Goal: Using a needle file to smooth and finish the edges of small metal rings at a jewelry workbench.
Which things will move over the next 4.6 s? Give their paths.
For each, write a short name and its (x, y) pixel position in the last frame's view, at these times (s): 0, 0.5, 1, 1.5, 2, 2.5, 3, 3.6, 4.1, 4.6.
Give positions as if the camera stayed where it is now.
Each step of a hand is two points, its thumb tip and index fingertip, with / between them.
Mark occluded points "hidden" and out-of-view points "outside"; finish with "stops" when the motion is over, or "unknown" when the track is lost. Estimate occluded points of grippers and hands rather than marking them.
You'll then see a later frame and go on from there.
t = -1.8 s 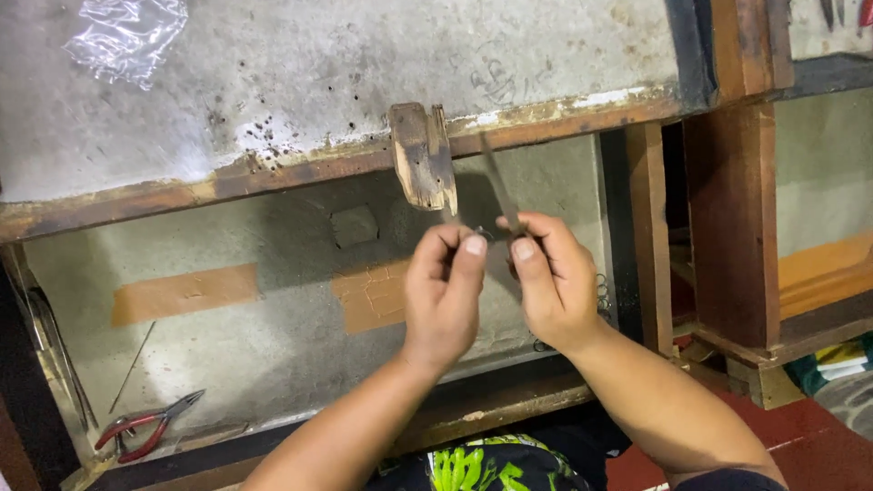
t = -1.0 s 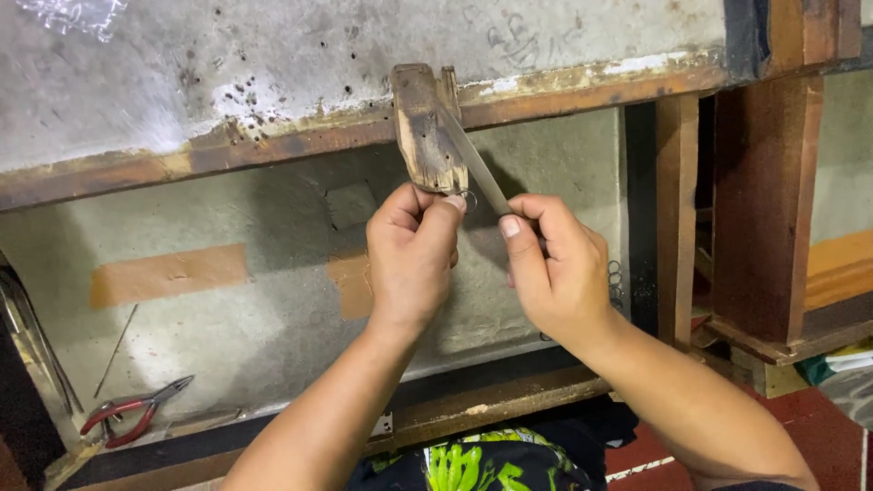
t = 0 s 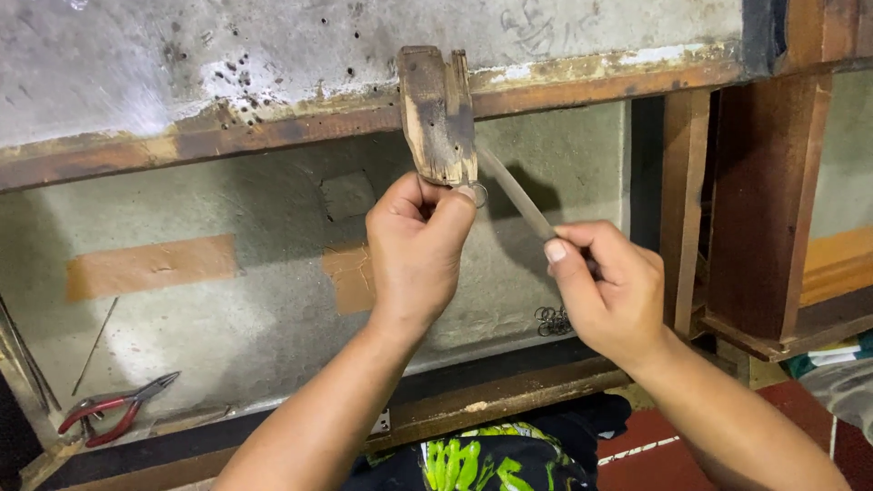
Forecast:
metal needle file: (522, 203) (473, 169) (466, 166) (513, 203) (530, 215) (478, 165) (470, 175) (526, 219) (537, 193) (541, 169)
small dark metal ring: (476, 194) (474, 193) (474, 191) (475, 190) (476, 194) (472, 195) (484, 216) (503, 244) (498, 228) (506, 220)
left hand: (460, 198)/(458, 212) (459, 196)/(457, 213) (457, 197)/(454, 213) (457, 195)/(454, 212) (458, 197)/(453, 213) (459, 189)/(453, 206) (468, 214)/(480, 210) (493, 235)/(514, 224) (490, 223)/(514, 224) (495, 222)/(506, 236)
right hand: (558, 245)/(548, 242) (525, 217)/(513, 214) (517, 216)/(508, 214) (550, 245)/(541, 242) (569, 252)/(558, 253) (529, 211)/(517, 213) (495, 227)/(498, 218) (500, 261)/(511, 251) (517, 244)/(521, 227) (529, 227)/(516, 211)

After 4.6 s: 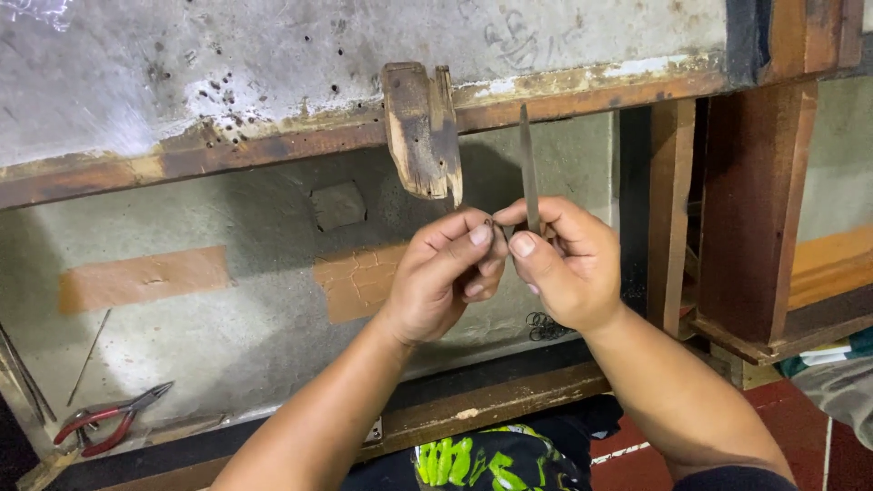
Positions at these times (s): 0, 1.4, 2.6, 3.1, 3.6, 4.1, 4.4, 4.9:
metal needle file: (529, 179) (570, 221) (582, 195) (622, 200) (612, 213) (545, 180) (538, 177) (503, 166)
small dark metal ring: (495, 229) (516, 244) (526, 276) (537, 280) (533, 276) (506, 243) (497, 240) (462, 208)
left hand: (484, 231)/(495, 245) (504, 243)/(520, 227) (539, 292)/(514, 263) (535, 281)/(520, 273) (528, 270)/(523, 266) (498, 245)/(500, 230) (485, 252)/(492, 234) (447, 211)/(456, 228)
right hand: (517, 237)/(505, 220) (527, 248)/(531, 234) (535, 261)/(523, 256) (554, 273)/(541, 262) (538, 270)/(535, 266) (522, 242)/(507, 242) (518, 237)/(501, 244) (520, 220)/(483, 211)

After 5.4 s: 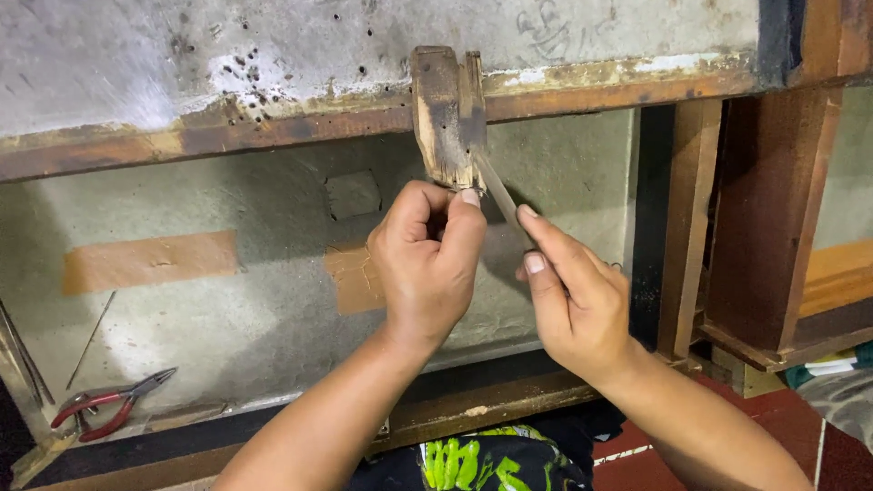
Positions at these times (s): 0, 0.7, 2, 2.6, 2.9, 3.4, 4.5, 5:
metal needle file: (502, 200) (473, 163) (516, 210) (503, 206) (492, 179) (523, 222) (493, 192) (564, 215)
small dark metal ring: (473, 191) (476, 193) (477, 192) (480, 192) (478, 192) (480, 194) (480, 195) (512, 251)
left hand: (461, 196)/(462, 219) (462, 194)/(458, 216) (466, 198)/(459, 221) (469, 196)/(461, 222) (466, 195)/(458, 221) (466, 198)/(458, 223) (467, 195)/(458, 223) (495, 241)/(516, 239)
right hand: (535, 254)/(521, 211) (512, 217)/(497, 174) (539, 258)/(530, 223) (532, 250)/(518, 219) (526, 230)/(512, 194) (547, 265)/(537, 230) (527, 241)/(513, 204) (528, 258)/(526, 233)

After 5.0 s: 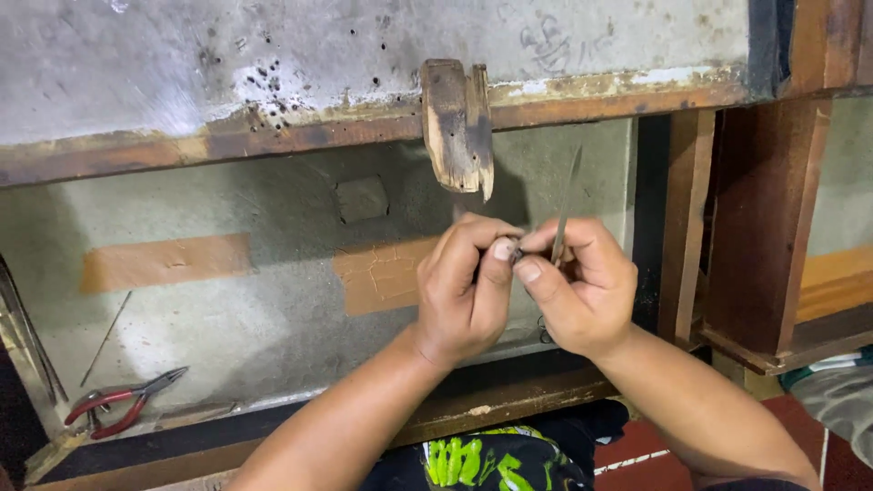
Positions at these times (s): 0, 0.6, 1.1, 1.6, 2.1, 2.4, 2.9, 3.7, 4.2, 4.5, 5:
metal needle file: (565, 215) (582, 249) (596, 245) (591, 235) (564, 226) (531, 213) (515, 225) (508, 222) (544, 170) (510, 138) (516, 176)
small dark metal ring: (516, 250) (523, 266) (526, 270) (530, 262) (509, 229) (487, 212) (477, 203) (480, 201) stops
left hand: (499, 239)/(519, 238) (510, 254)/(532, 257) (512, 262)/(529, 268) (518, 258)/(533, 240) (501, 229)/(519, 237) (487, 218)/(504, 225) (479, 208)/(488, 221) (477, 213)/(481, 218) (476, 208)/(485, 223) (472, 208)/(480, 217) (477, 205)/(472, 215)
right hand: (531, 257)/(529, 233) (534, 280)/(539, 269) (538, 275)/(539, 269) (543, 266)/(542, 265) (552, 250)/(535, 225) (555, 260)/(546, 213) (551, 270)/(531, 234) (542, 265)/(525, 234) (531, 222)/(524, 203) (505, 197)/(492, 198) (520, 216)/(510, 179)

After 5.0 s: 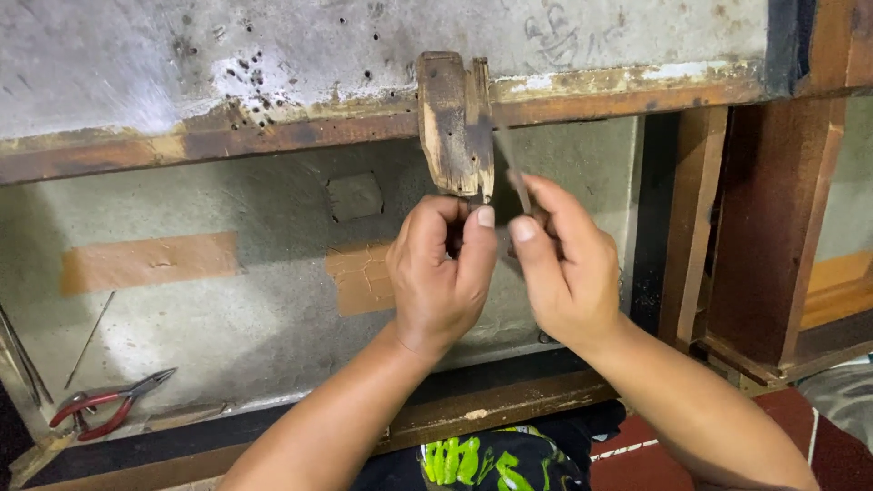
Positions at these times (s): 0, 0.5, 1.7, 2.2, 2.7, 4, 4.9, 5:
metal needle file: (517, 177) (524, 210) (496, 186) (485, 181) (471, 175) (543, 160) (616, 202) (620, 214)
small dark metal ring: (484, 206) (482, 199) (482, 201) (481, 200) (480, 200) (511, 229) (546, 249) (546, 250)
left hand: (476, 208)/(471, 217) (480, 208)/(470, 224) (482, 212)/(469, 226) (480, 211)/(468, 229) (477, 211)/(467, 230) (507, 238)/(503, 256) (536, 256)/(532, 248) (538, 252)/(535, 245)
right hand: (521, 220)/(511, 180) (567, 245)/(542, 215) (548, 215)/(514, 193) (540, 213)/(505, 189) (537, 206)/(499, 183) (535, 222)/(523, 210) (556, 250)/(550, 240) (558, 252)/(554, 242)

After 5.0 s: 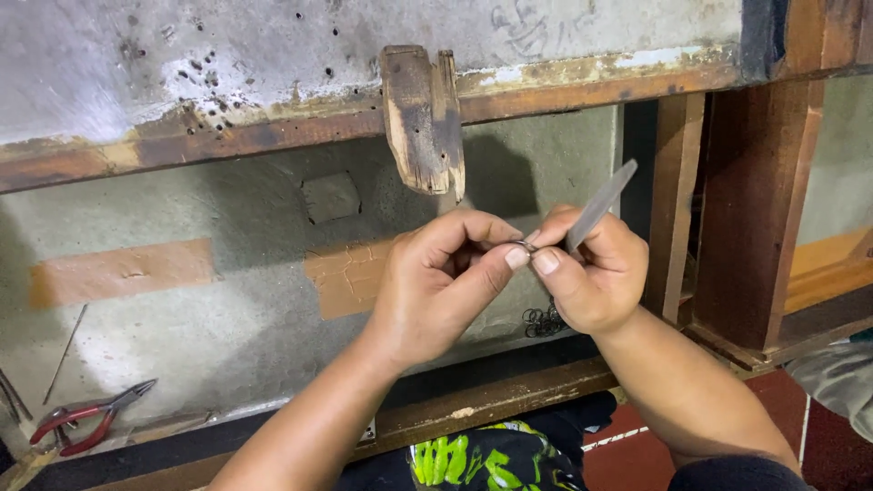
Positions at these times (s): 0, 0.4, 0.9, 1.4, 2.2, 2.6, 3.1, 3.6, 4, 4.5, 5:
metal needle file: (597, 207) (596, 229) (589, 224) (583, 228) (596, 240) (582, 241) (570, 227) (565, 234) (568, 241) (576, 239) (694, 139)
left hand: (516, 249)/(513, 242) (516, 249)/(517, 243) (516, 252)/(515, 249) (515, 260)/(510, 271) (521, 261)/(524, 252) (516, 256)/(529, 247) (515, 254)/(521, 242) (511, 249)/(521, 242) (517, 251)/(526, 241) (524, 259)/(533, 245) (555, 312)/(560, 305)
right hand: (537, 248)/(533, 238) (532, 257)/(535, 250) (533, 257)/(537, 252) (537, 266)/(530, 254) (537, 259)/(536, 242) (538, 251)/(534, 241) (540, 242)/(532, 234) (541, 242)/(530, 235) (533, 251)/(531, 236) (543, 250)/(535, 239) (633, 186)/(621, 172)

